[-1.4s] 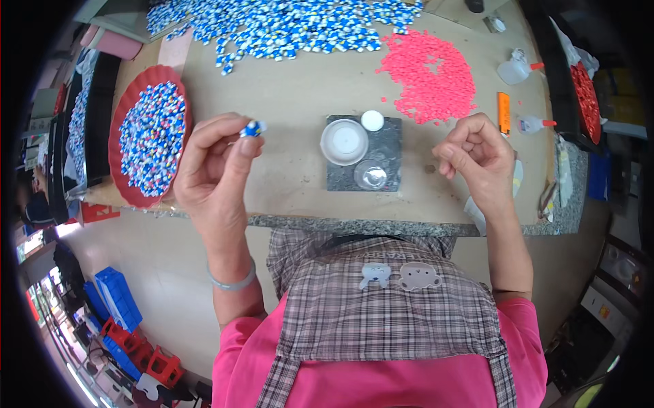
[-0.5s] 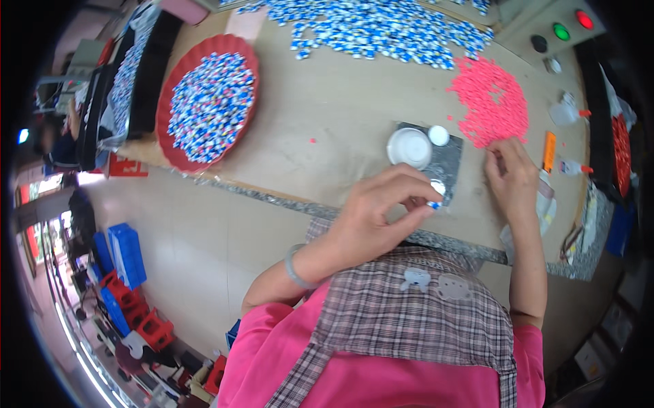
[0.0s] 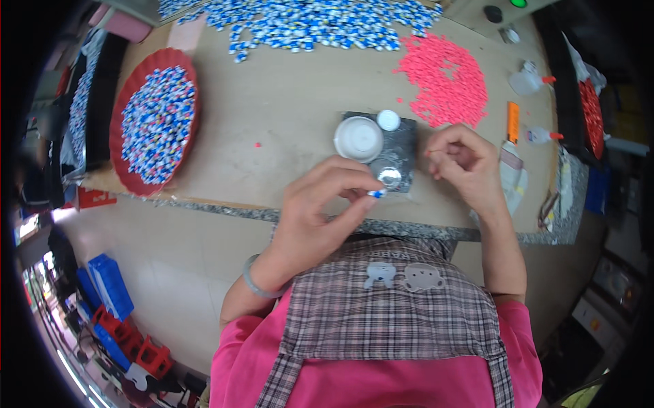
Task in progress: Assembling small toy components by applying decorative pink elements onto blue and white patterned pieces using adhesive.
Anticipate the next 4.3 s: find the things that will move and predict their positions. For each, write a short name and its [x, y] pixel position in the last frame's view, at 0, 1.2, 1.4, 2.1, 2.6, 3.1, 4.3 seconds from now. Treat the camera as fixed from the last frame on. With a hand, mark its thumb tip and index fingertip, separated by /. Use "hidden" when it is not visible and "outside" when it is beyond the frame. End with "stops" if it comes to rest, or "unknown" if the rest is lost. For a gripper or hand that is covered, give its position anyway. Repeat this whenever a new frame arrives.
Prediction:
blue and white toy piece: [377, 193] [385, 189] [383, 194] [296, 195] [249, 184] hidden [321, 218]
tiny pink decoration: hidden [404, 196] [391, 197] [303, 195] [253, 183] hidden hidden
tiny pink decoration: [257, 145] [257, 145] [257, 145] [257, 145] hidden hidden [328, 225]
left hand: [372, 199]/[380, 187] [376, 196]/[383, 180] [376, 199]/[380, 186] [304, 204]/[299, 191] [246, 186]/[250, 173] unknown
right hand: [432, 156]/[433, 150] [408, 193]/[428, 172] [398, 196]/[418, 178] [333, 202]/[343, 190] [284, 142]/[268, 137] [295, 150]/[292, 146] [339, 225]/[342, 219]

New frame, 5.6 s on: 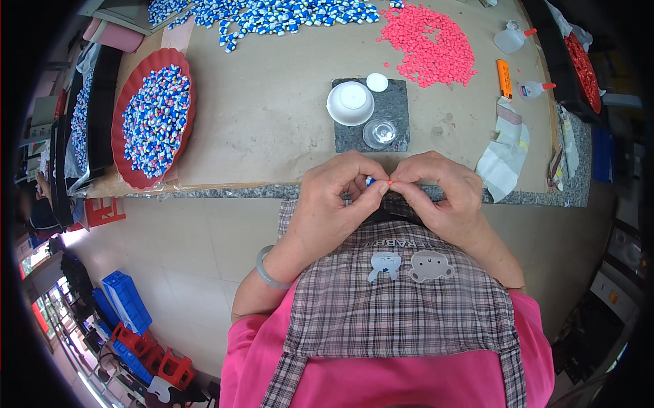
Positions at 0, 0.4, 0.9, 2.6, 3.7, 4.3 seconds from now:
blue and white toy piece: [371, 182] [373, 178] [368, 169] hidden hidden hidden
tiny pink decoration: [390, 182] [391, 179] [399, 134] [421, 141] [407, 140] hidden
left hand: [383, 184]/[379, 179] [386, 183]/[379, 178] [371, 174]/[374, 159] [291, 36]/[284, 33] [385, 151]/[388, 131] [386, 153]/[392, 134]
right hand: [397, 180]/[405, 174] [399, 178]/[412, 165] [407, 135]/[421, 112] [427, 142]/[451, 121] [411, 144]/[433, 120] [404, 142]/[425, 122]

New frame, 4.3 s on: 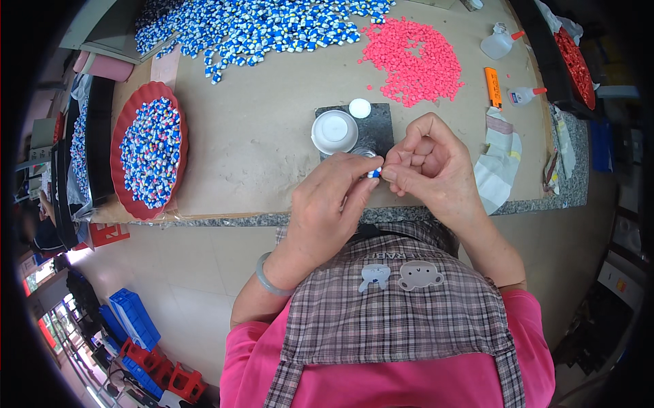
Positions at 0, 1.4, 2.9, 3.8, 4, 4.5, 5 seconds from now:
blue and white toy piece: hidden hidden hidden [403, 239] [339, 228] [312, 165] [318, 166]
handful of blue and white toy pieces: hidden hidden [393, 174] [354, 229] [336, 220] [305, 203] [286, 193]
left hand: [370, 181]/[374, 163] [197, 117]/[198, 108] [430, 173]/[423, 169] [396, 244]/[388, 210] [313, 234]/[326, 194] [283, 154]/[301, 142] [317, 171]/[316, 149]
right hand: [386, 170]/[406, 148] [438, 108]/[445, 107] [437, 165]/[436, 161] [457, 117]/[456, 110] [463, 103]/[462, 95] [449, 114]/[447, 107] [437, 116]/[439, 111]

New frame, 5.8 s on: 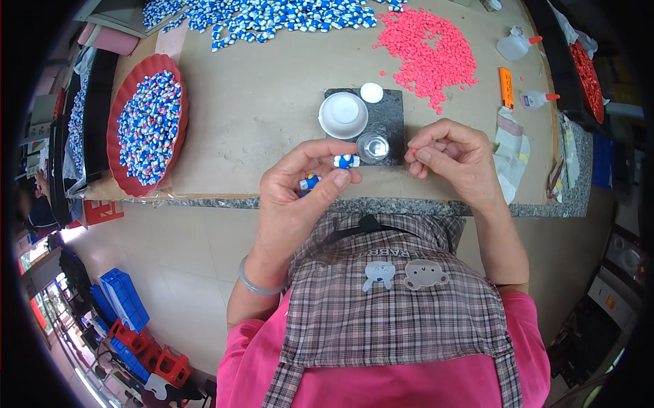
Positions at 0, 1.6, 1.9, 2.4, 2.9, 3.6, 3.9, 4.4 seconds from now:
blue and white toy piece: [346, 161] [345, 158] [358, 158] [371, 167] [367, 166] hidden hidden hidden
handful of blue and white toy pieces: [309, 183] [307, 176] [316, 176] [332, 185] [329, 183] [266, 141] [240, 126] [270, 42]
tiny pink decoration: [414, 152] [390, 150] [395, 160] [379, 167] [373, 167] hidden hidden hidden
left hand: [346, 174]/[348, 148] [343, 165]/[349, 148] [354, 166]/[362, 148] [368, 175]/[370, 155] [362, 172]/[364, 154] [259, 115]/[280, 104] [237, 94]/[256, 86] [290, 37]/[286, 28]
right hand: [418, 150]/[412, 145] [394, 149]/[404, 127] [401, 156]/[413, 134] [384, 169]/[399, 148] [384, 167]/[405, 150] [446, 121]/[445, 114] [444, 124]/[446, 117] [444, 125]/[448, 121]

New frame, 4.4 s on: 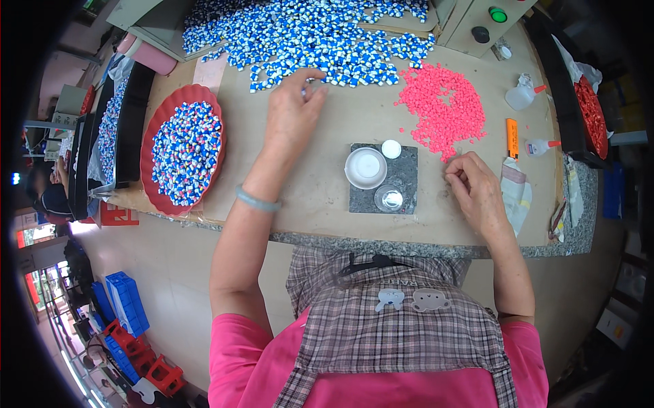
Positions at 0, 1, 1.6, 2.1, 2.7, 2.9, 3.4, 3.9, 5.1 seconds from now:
blue and white toy piece: hidden hidden [321, 150] [343, 173] [389, 204] [391, 205] [388, 212] hidden hidden
handful of blue and white toy pieces: [305, 93] [332, 82] [324, 127] [315, 183] [356, 212] [363, 213] [362, 217] [293, 172] [288, 127]
tiny pink decoration: hidden [420, 201] [407, 201] [406, 202] [398, 207] [397, 208] [395, 210] hidden hidden
left hand: [322, 90]/[319, 80] [339, 88]/[338, 85] [318, 150]/[326, 139] [343, 180]/[348, 167] [388, 212]/[388, 193] [389, 213]/[392, 196] [381, 215]/[387, 200] [287, 155]/[301, 140] [312, 118]/[313, 118]
right hand: [453, 178]/[457, 174] [424, 200]/[430, 184] [409, 201]/[420, 183] [408, 202]/[420, 183] [403, 207]/[421, 186] [402, 208]/[418, 186] [401, 215]/[416, 213] [461, 162]/[465, 158] [433, 185]/[440, 176]

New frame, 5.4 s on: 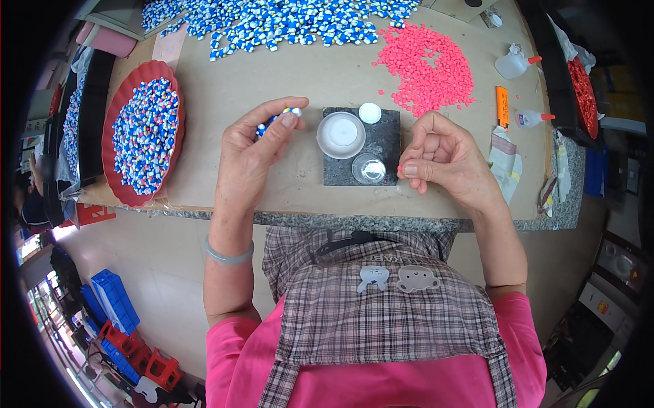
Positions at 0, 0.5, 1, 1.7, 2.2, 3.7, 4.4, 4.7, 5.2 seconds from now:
blue and white toy piece: [292, 112] [311, 136] [366, 166] [373, 176] [376, 176] [332, 160] hidden hidden hidden
handful of blue and white toy pieces: [266, 125] [281, 149] [324, 180] [344, 193] [340, 186] [301, 174] [230, 90] [249, 51] [243, 68]
tiny pink decoration: [401, 168] [386, 172] [393, 176] hidden hidden [328, 159] hidden hidden hidden
left hand: [296, 117]/[302, 102] [308, 145]/[315, 127] [359, 177]/[369, 154] [370, 180]/[381, 159] [374, 181]/[382, 162] [323, 164]/[339, 150] [252, 69]/[263, 71] [266, 42]/[260, 44] [269, 57]/[271, 59]
right hand: [404, 165]/[417, 149] [391, 170]/[407, 152] [397, 170]/[415, 152] [385, 176]/[403, 158] [388, 179]/[405, 160] [451, 128]/[452, 117] [449, 135]/[456, 134] [459, 133]/[454, 125] [448, 137]/[450, 133]

